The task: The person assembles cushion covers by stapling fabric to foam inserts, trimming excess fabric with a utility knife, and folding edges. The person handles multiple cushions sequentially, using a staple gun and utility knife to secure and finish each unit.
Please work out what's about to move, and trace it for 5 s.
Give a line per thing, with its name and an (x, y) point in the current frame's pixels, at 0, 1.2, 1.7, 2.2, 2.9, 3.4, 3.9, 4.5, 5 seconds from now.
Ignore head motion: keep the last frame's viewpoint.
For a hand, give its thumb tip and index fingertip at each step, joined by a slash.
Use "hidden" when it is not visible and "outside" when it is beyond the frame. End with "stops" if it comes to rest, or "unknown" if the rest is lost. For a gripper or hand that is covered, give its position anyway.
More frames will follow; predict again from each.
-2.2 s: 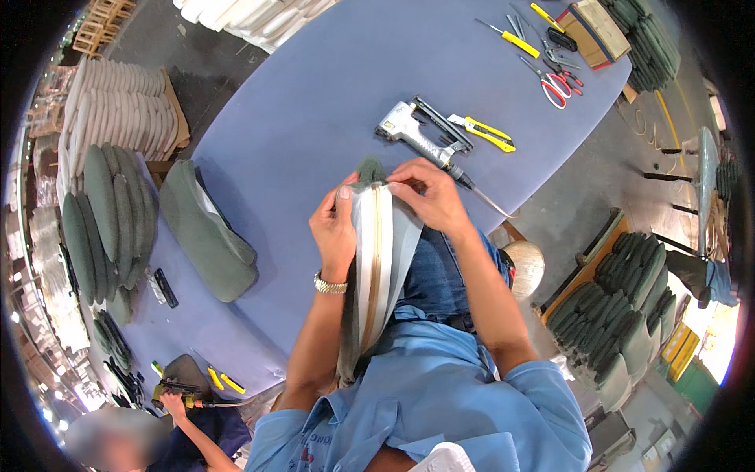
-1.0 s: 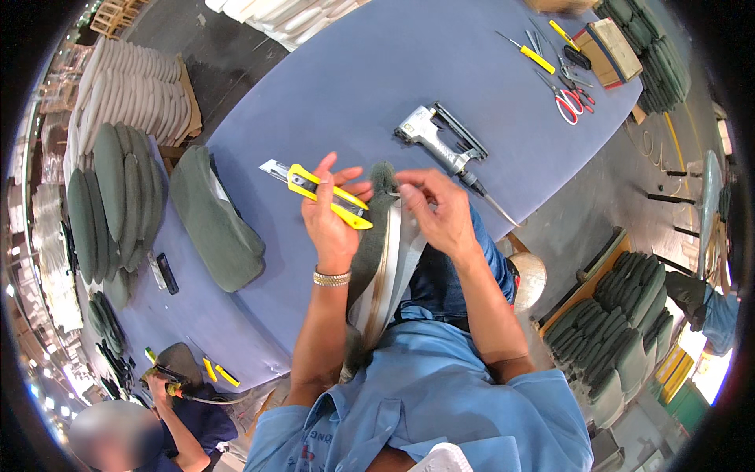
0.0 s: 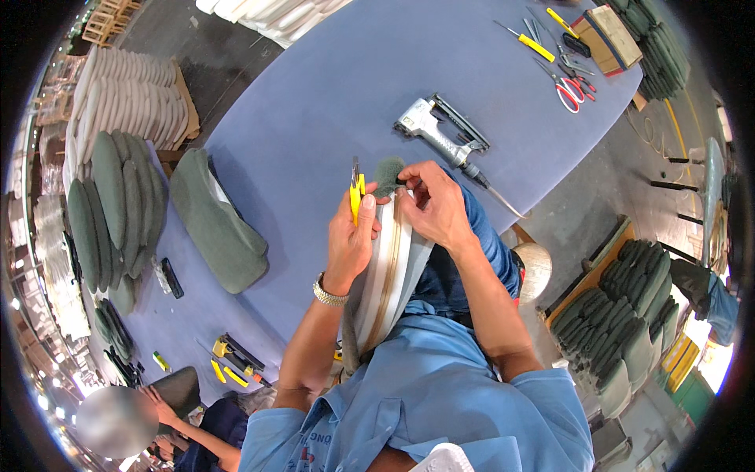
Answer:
green fabric cushion with white foam insert: (385, 267) (382, 267) (386, 269) (387, 270) (401, 270) (400, 268) (397, 294) (392, 274) (392, 271)
yellow utility knife: (356, 196) (373, 213) (376, 210) (375, 210) (393, 201) (387, 219) (419, 217) (426, 241) (418, 234)
left hand: (368, 197)/(375, 188) (373, 232)/(360, 225) (378, 225)/(364, 206) (379, 225)/(366, 205) (397, 217)/(377, 195) (392, 227)/(379, 200) (410, 232)/(412, 209) (399, 195)/(393, 178) (387, 184)/(387, 181)
right hand: (397, 190)/(408, 185) (392, 193)/(398, 200) (393, 192)/(399, 200) (394, 190)/(399, 199) (409, 181)/(414, 193) (417, 173)/(416, 189) (414, 217)/(407, 215) (426, 217)/(424, 221) (414, 211)/(422, 221)

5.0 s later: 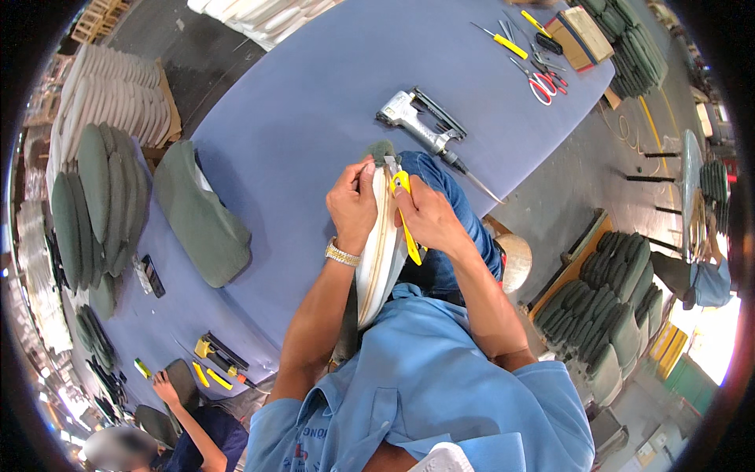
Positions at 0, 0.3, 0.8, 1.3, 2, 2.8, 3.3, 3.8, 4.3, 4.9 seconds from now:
green fabric cushion with white foam insert: (377, 250) (377, 250) (380, 250) (379, 250) (381, 250) (372, 244) (375, 245) (362, 235) (343, 239) (262, 221)
yellow utility knife: (403, 206) (400, 205) (399, 206) (400, 207) (400, 214) (407, 212) (467, 174) (475, 121) stops
left hand: (371, 165)/(370, 164) (366, 164)/(366, 164) (377, 173)/(374, 168) (377, 175)/(375, 170) (367, 165)/(369, 169) (358, 147)/(358, 164) (382, 178)/(367, 153) (337, 123)/(356, 132) (330, 118)/(348, 142) (128, 266)/(151, 227)
right hand: (398, 189)/(405, 201) (395, 192)/(403, 201) (395, 196)/(403, 202) (393, 197)/(399, 202) (390, 203)/(401, 204) (399, 200)/(404, 207) (461, 165)/(466, 163) (402, 184)/(402, 175) (344, 239)/(370, 191) (266, 217)/(210, 196)

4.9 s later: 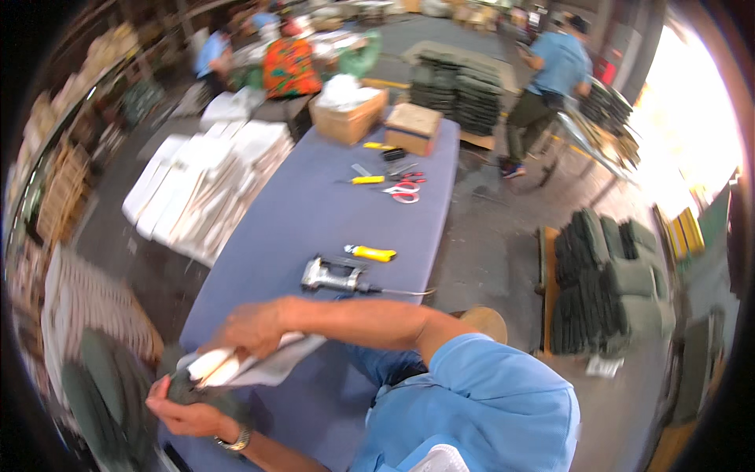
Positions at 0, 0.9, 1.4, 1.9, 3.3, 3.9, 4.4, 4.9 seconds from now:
green fabric cushion with white foam insert: (242, 363) (268, 351) (271, 356) (263, 353) (281, 345) stops
silver pneumatic staple gun: (335, 276) (335, 276) (335, 276) (335, 276) (335, 276) (343, 261) (330, 302) (326, 372)
left hand: (159, 392)/(172, 375) (311, 385)/(292, 392) (308, 394)/(286, 400) (303, 401)/(282, 399) (307, 402)/(293, 408) (304, 391)/(284, 398) (314, 387)/(292, 394) (315, 389)/(295, 393)
right hand: (243, 361)/(206, 353) (293, 371)/(278, 364) (285, 386)/(297, 379) (283, 394)/(295, 390) (310, 374)/(313, 374) (352, 270)/(334, 252) (339, 313)/(336, 299) (342, 382)/(334, 375)

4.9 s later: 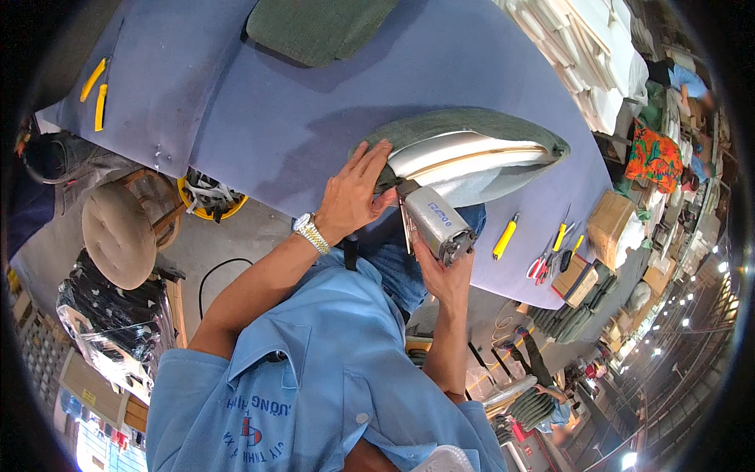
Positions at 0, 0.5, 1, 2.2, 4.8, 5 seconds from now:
green fabric cushion with white foam insert: (466, 153) (466, 155) (465, 151) (469, 136) (512, 142) (513, 138)
silver pneumatic staple gun: (432, 221) (424, 225) (414, 217) (409, 194) (506, 202) (506, 202)
left hand: (399, 191)/(385, 149) (387, 190)/(382, 150) (377, 193)/(379, 139) (363, 172)/(376, 135) (576, 63)/(568, 41) (582, 60)/(572, 37)
right hand: (413, 239)/(421, 225) (405, 248)/(417, 220) (395, 236)/(405, 212) (388, 213)/(396, 198) unknown

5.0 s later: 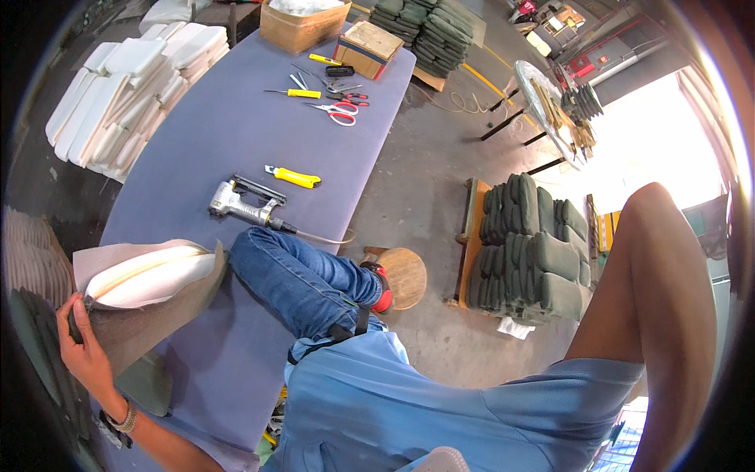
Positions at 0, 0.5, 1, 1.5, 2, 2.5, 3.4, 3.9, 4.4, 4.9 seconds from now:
green fabric cushion with white foam insert: (147, 293) (131, 302) (138, 349) (147, 349) (141, 346) (151, 349) (154, 349) (152, 341) (153, 333) (155, 333)
left hand: (78, 308)/(75, 297) (95, 304)/(90, 307) (101, 310)/(98, 317) (104, 303)/(101, 314) (99, 297)/(96, 309) (105, 300)/(101, 316) (108, 306)/(103, 320) (105, 295)/(102, 312) (99, 269)/(95, 286) (82, 352)/(102, 353)
right hand: outside outside outside outside outside outside outside outside (162, 147)/(147, 127) (163, 277)/(184, 267)

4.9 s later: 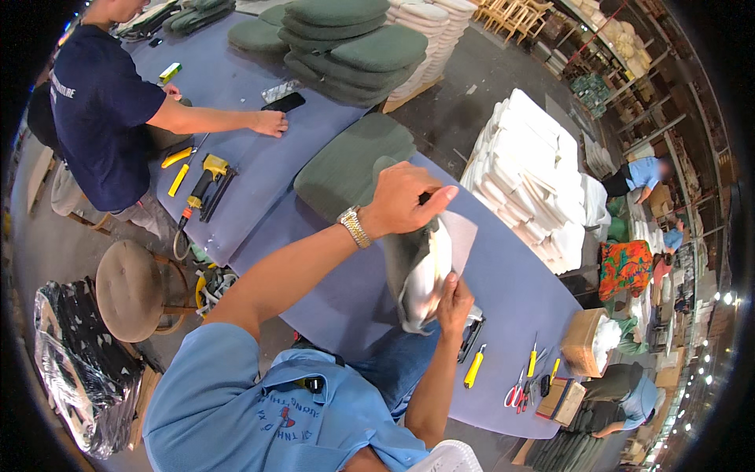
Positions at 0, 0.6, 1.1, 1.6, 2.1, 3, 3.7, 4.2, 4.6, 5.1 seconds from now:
green fabric cushion with white foam insert: (419, 260) (400, 310) (391, 292) (407, 290) (403, 293) (388, 302) (390, 298) (394, 297) stops
yellow utility knife: (474, 367) (474, 367) (474, 367) (470, 371) (491, 310) (431, 263) (430, 255) (431, 260) (431, 261) (434, 280)
left hand: (453, 195)/(435, 208) (464, 219)/(455, 241) (435, 209)/(435, 228) (426, 245)/(423, 241) (423, 255)/(425, 244) (424, 232)/(418, 234) stops
right hand: (450, 274)/(447, 289) (434, 314)/(427, 321) (422, 312)/(420, 314) (463, 380)/(476, 377) (491, 310)/(485, 305) (427, 260)/(432, 263) (423, 253)/(429, 255) (425, 255)/(432, 260) (421, 261)/(431, 265) (429, 271)/(435, 270)

